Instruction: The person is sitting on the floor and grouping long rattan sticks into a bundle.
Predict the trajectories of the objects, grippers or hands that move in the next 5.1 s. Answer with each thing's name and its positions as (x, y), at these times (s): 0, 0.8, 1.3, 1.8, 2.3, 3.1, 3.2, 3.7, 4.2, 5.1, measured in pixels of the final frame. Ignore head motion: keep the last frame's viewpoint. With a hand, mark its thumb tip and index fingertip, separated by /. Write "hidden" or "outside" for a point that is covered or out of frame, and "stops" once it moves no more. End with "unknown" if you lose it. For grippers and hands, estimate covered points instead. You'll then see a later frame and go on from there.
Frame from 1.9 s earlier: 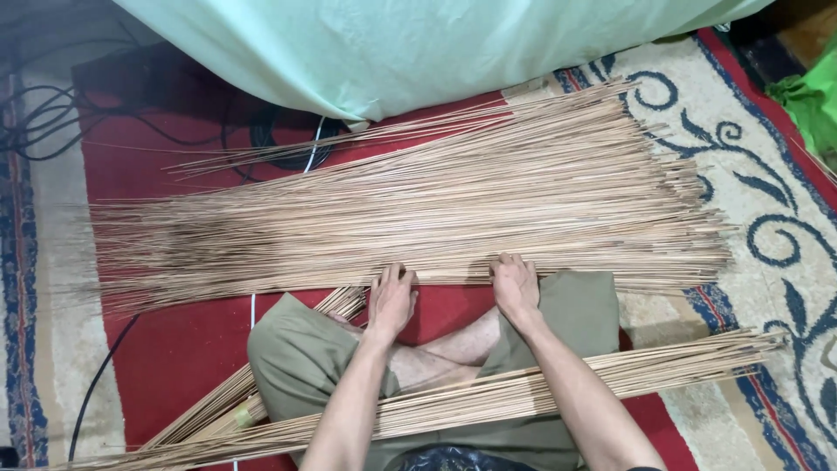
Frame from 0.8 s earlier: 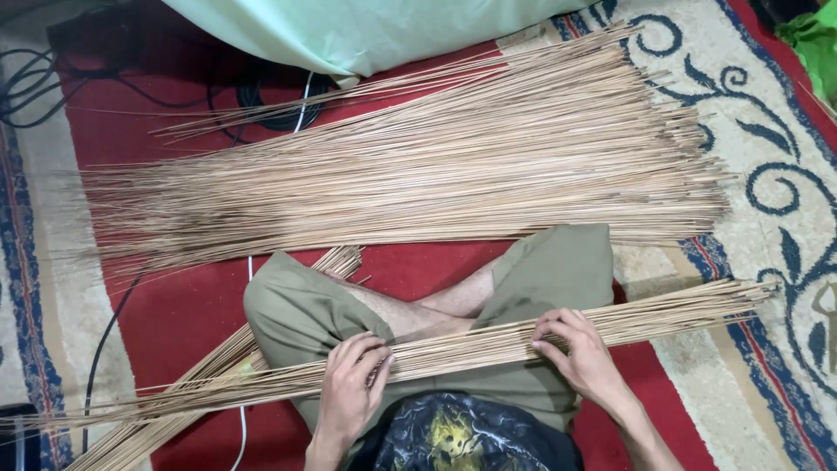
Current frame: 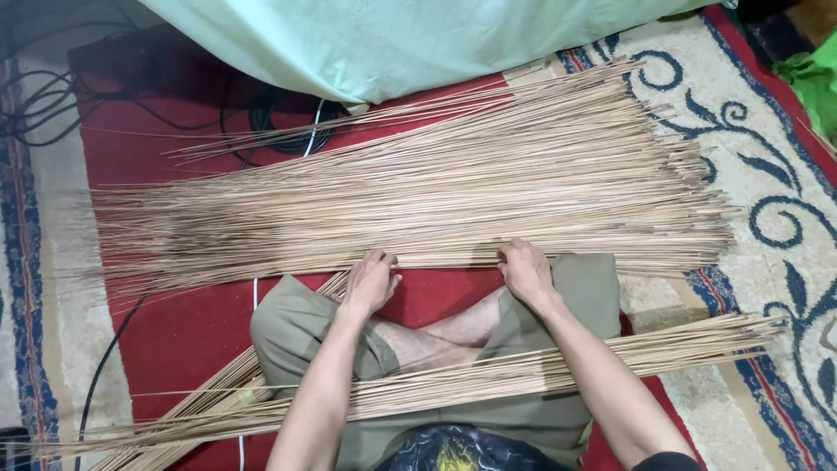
bundle of long rattan sticks: (438, 389) (438, 389) (438, 389) (438, 389) (445, 380) (441, 386) (441, 386) (441, 386) (441, 386) (445, 370)
single thin rattan stick: hidden (435, 266) (441, 265) (446, 317) hidden hidden hidden hidden hidden hidden
single thin rattan stick: hidden hidden hidden hidden hidden hidden hidden hidden (448, 257) (451, 350)
left hand: (396, 278)/(395, 266) (392, 274)/(390, 274) (397, 272)/(399, 270) (392, 327)/(394, 321) (397, 394)/(395, 381) (407, 272)/(406, 261) (406, 263)/(406, 250) (398, 256)/(400, 254) (399, 267)/(400, 262) (427, 400)/(412, 353)
right hand: (502, 267)/(502, 260) (503, 261)/(502, 258) (530, 263)/(528, 258) (543, 315)/(540, 309) (540, 373)/(538, 364) (506, 266)/(507, 260) (506, 260)/(505, 256) (504, 248)/(503, 249) (524, 255)/(523, 249) (526, 383)/(529, 330)

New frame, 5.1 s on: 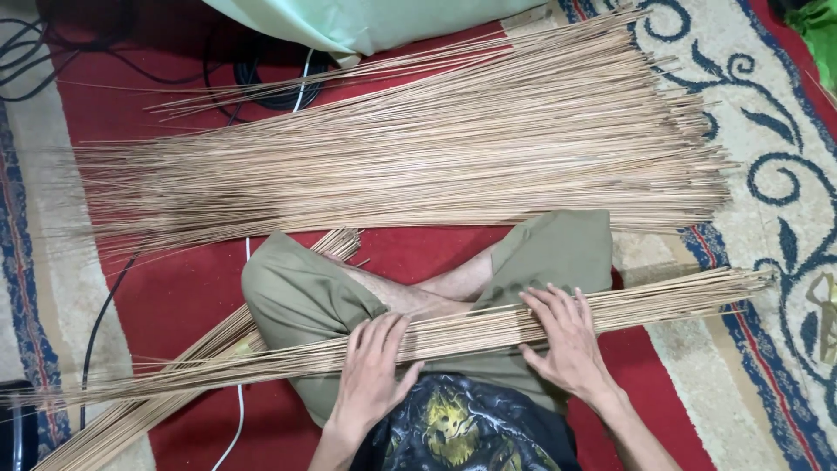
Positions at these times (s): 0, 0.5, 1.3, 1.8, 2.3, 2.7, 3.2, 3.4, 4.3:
bundle of long rattan sticks: (438, 336) (404, 340) (345, 288) (309, 116) (385, 116) (432, 130) (412, 145) (406, 146) (419, 142)
left hand: (420, 363)/(405, 318) (380, 341)/(373, 342) (395, 239)/(416, 288) (418, 175)/(412, 237) (462, 199)/(444, 238) (468, 207)/(440, 253) (459, 233)/(453, 233) (456, 236)/(449, 234) (455, 225)/(453, 235)
right hand: (518, 348)/(522, 296) (548, 309)/(552, 311) (467, 255)/(474, 256) (383, 234)/(405, 241) (392, 231)/(412, 235) (443, 245)/(457, 248) (452, 253)/(464, 256) (452, 254)/(464, 257) (461, 264)/(471, 266)

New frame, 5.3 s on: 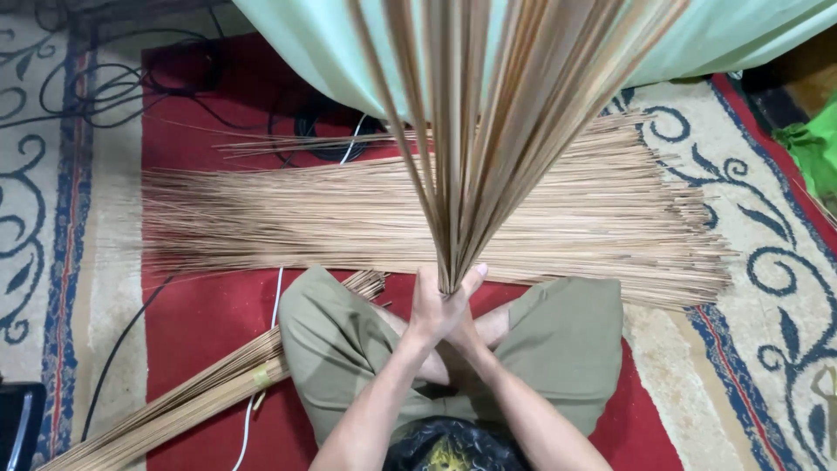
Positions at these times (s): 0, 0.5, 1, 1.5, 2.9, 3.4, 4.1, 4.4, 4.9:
bundle of long rattan sticks: (460, 196) (306, 218) (314, 318) (344, 353) (378, 367) stops
left hand: (476, 268)/(459, 291) (426, 243)/(410, 278) (343, 295)/(341, 329) (371, 330)/(368, 358) (413, 361)/(400, 366) (407, 353)/(400, 358) stops
right hand: (417, 290)/(426, 293) (423, 297)/(428, 297) (553, 331)/(552, 340) (451, 371)/(459, 362) (462, 363)/(460, 361) (456, 344)/(462, 338) (458, 357)/(457, 356) (458, 346)/(464, 345) (459, 366)/(459, 363)

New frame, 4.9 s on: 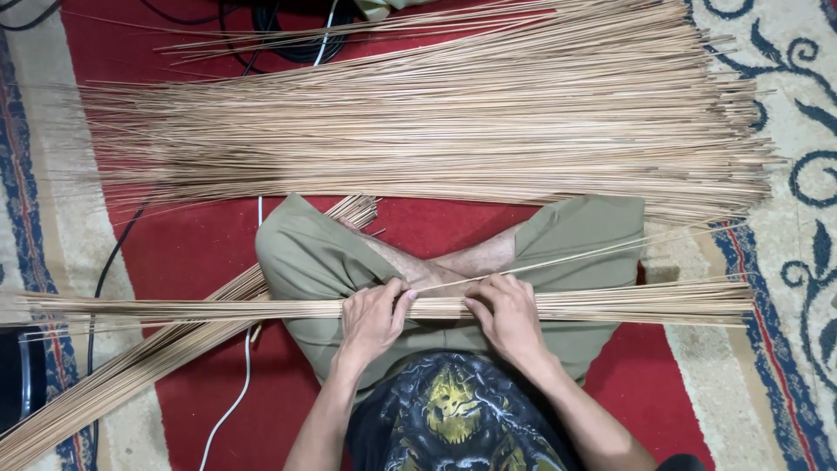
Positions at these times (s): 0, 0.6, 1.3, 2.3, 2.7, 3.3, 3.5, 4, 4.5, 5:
left hand: (409, 295)/(404, 295) (411, 298)/(405, 297) (410, 299)/(403, 300) (412, 298)/(403, 305) (413, 299)/(402, 305) (417, 302)/(403, 306) (418, 302)/(403, 305) (419, 303)/(404, 305) stops

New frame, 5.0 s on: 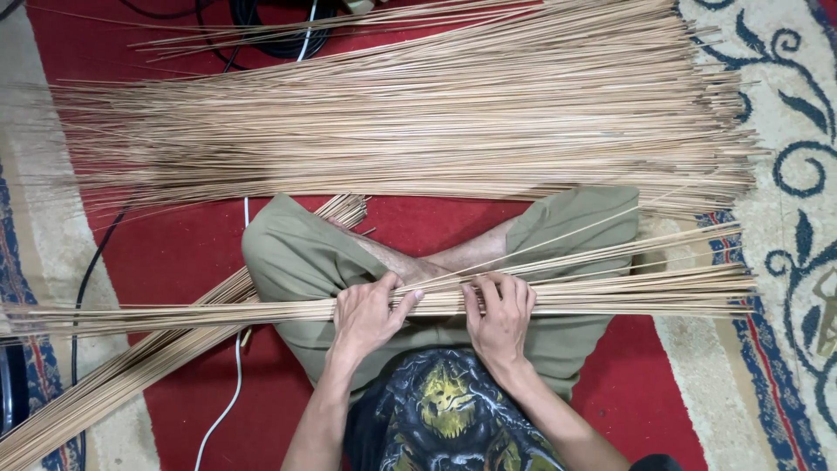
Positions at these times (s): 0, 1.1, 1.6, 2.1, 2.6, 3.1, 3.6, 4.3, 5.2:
bundle of long rattan sticks: (373, 307) (386, 299) stops
left hand: (415, 294)/(396, 296) (430, 282)/(405, 292) (434, 276)/(408, 282) (430, 270)/(405, 282) (432, 272)/(404, 285) (436, 277)/(406, 289) (428, 274)/(407, 289) stops
right hand: (462, 284)/(471, 283) (491, 286)/(495, 283) (492, 274)/(499, 268) (488, 285)/(493, 273) (488, 282)/(491, 274) (486, 274)/(491, 263) (484, 278)/(488, 265) (484, 273)/(491, 264) (481, 279)/(490, 276)

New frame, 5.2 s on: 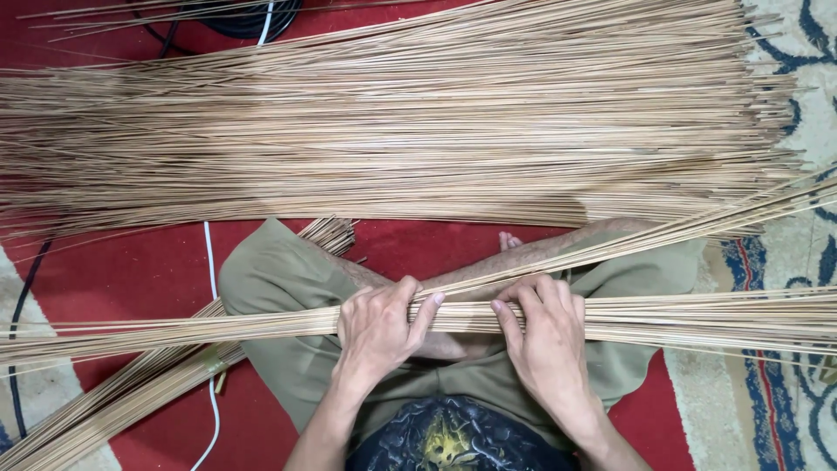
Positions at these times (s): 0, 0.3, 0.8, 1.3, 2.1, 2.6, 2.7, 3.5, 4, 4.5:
left hand: (433, 290)/(407, 305) (436, 291)/(408, 306) (440, 294)/(406, 306) (440, 292)/(407, 303) (442, 293)/(409, 300) (439, 293)/(411, 298) (441, 293)/(412, 298) stops
right hand: (493, 305)/(502, 299) (496, 304)/(505, 293) (495, 294)/(512, 286) (493, 308)/(500, 297) (497, 297)/(504, 287) (494, 293)/(509, 290) (497, 296)/(507, 289) (497, 290)/(506, 284) (496, 291)/(507, 287) (497, 296)/(501, 297)

